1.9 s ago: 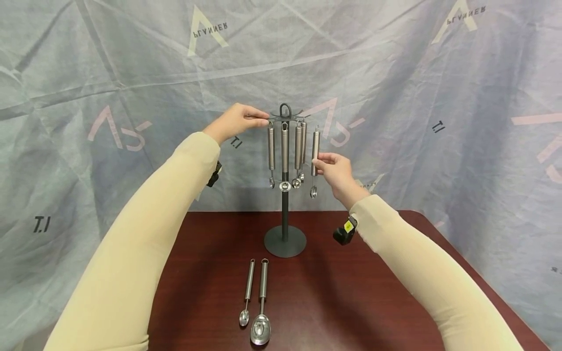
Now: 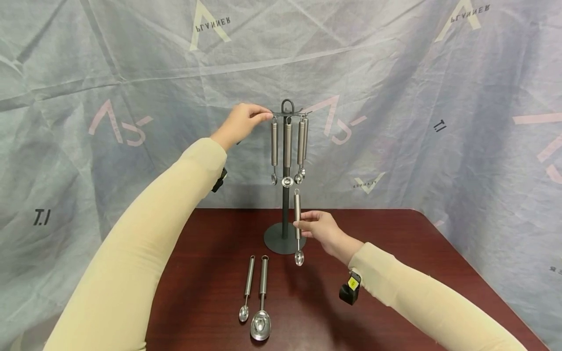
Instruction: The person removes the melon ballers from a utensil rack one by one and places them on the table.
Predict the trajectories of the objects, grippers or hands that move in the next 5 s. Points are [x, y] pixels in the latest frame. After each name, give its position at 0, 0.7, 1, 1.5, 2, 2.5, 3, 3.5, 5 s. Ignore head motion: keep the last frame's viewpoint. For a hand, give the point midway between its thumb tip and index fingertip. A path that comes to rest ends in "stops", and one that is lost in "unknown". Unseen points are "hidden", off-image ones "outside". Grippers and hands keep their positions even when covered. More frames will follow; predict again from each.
steel melon baller with oval scoop: [298, 227] [290, 252] [288, 266] [280, 282] [277, 286] stops
right hand: [299, 222] [292, 244] [288, 257] [282, 275] [279, 280] [278, 281] [278, 281] [281, 278] [307, 192]

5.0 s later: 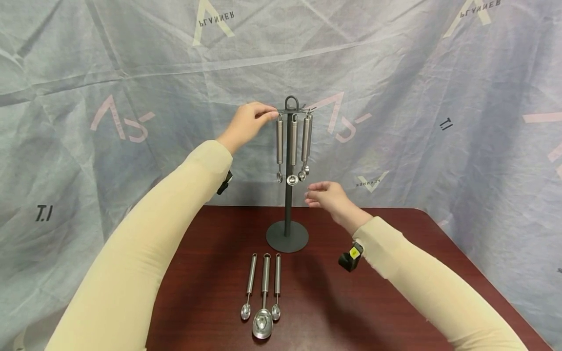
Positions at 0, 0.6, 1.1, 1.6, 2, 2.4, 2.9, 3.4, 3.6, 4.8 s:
steel melon baller with round scoop: [309, 142] [309, 142] [309, 142] [309, 143] [310, 144] [315, 142] [319, 140] [322, 149] [321, 156] [324, 182]
right hand: [311, 191] [321, 155] [321, 141] [315, 141] [313, 142] [316, 140] [320, 140] [323, 149] [322, 155] [325, 179]

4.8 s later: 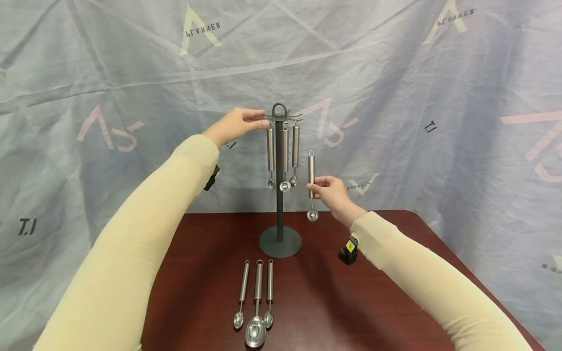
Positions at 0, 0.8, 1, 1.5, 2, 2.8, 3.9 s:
steel melon baller with round scoop: [312, 185] [305, 200] [305, 204] [305, 222] [301, 240] [292, 273] [284, 291]
right hand: [313, 183] [307, 199] [306, 202] [306, 219] [302, 235] [294, 268] [285, 288]

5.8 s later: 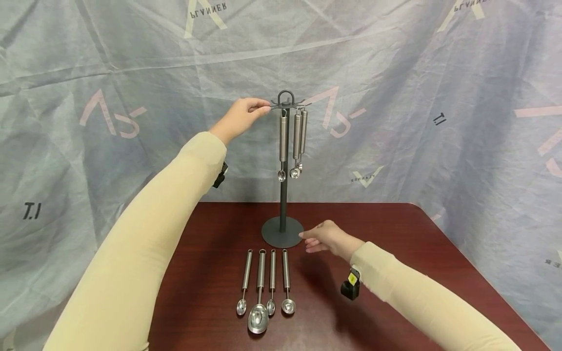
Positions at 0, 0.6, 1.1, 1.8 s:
right hand: [306, 235] [311, 203] [316, 160] [312, 131]

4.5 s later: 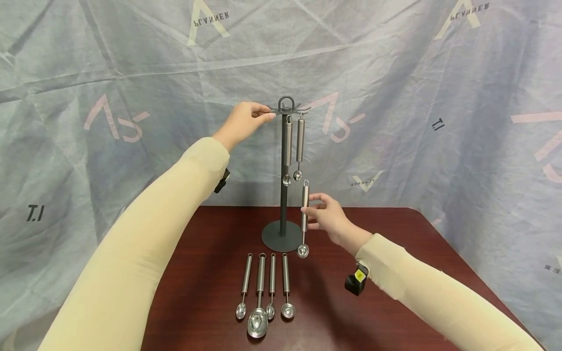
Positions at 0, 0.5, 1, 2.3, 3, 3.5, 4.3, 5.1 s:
steel melon baller with round scoop: [305, 217] [307, 240] [305, 257] [299, 282] stops
right hand: [307, 204] [309, 224] [307, 242] [300, 270] [299, 271] [302, 269] [304, 242] [311, 206]

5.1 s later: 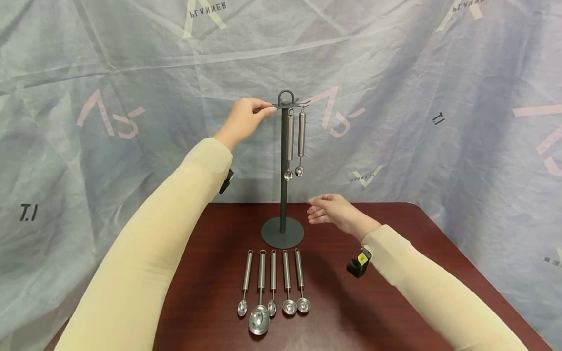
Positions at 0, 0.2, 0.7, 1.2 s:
right hand: [311, 202] [310, 189] [309, 172] [313, 146]

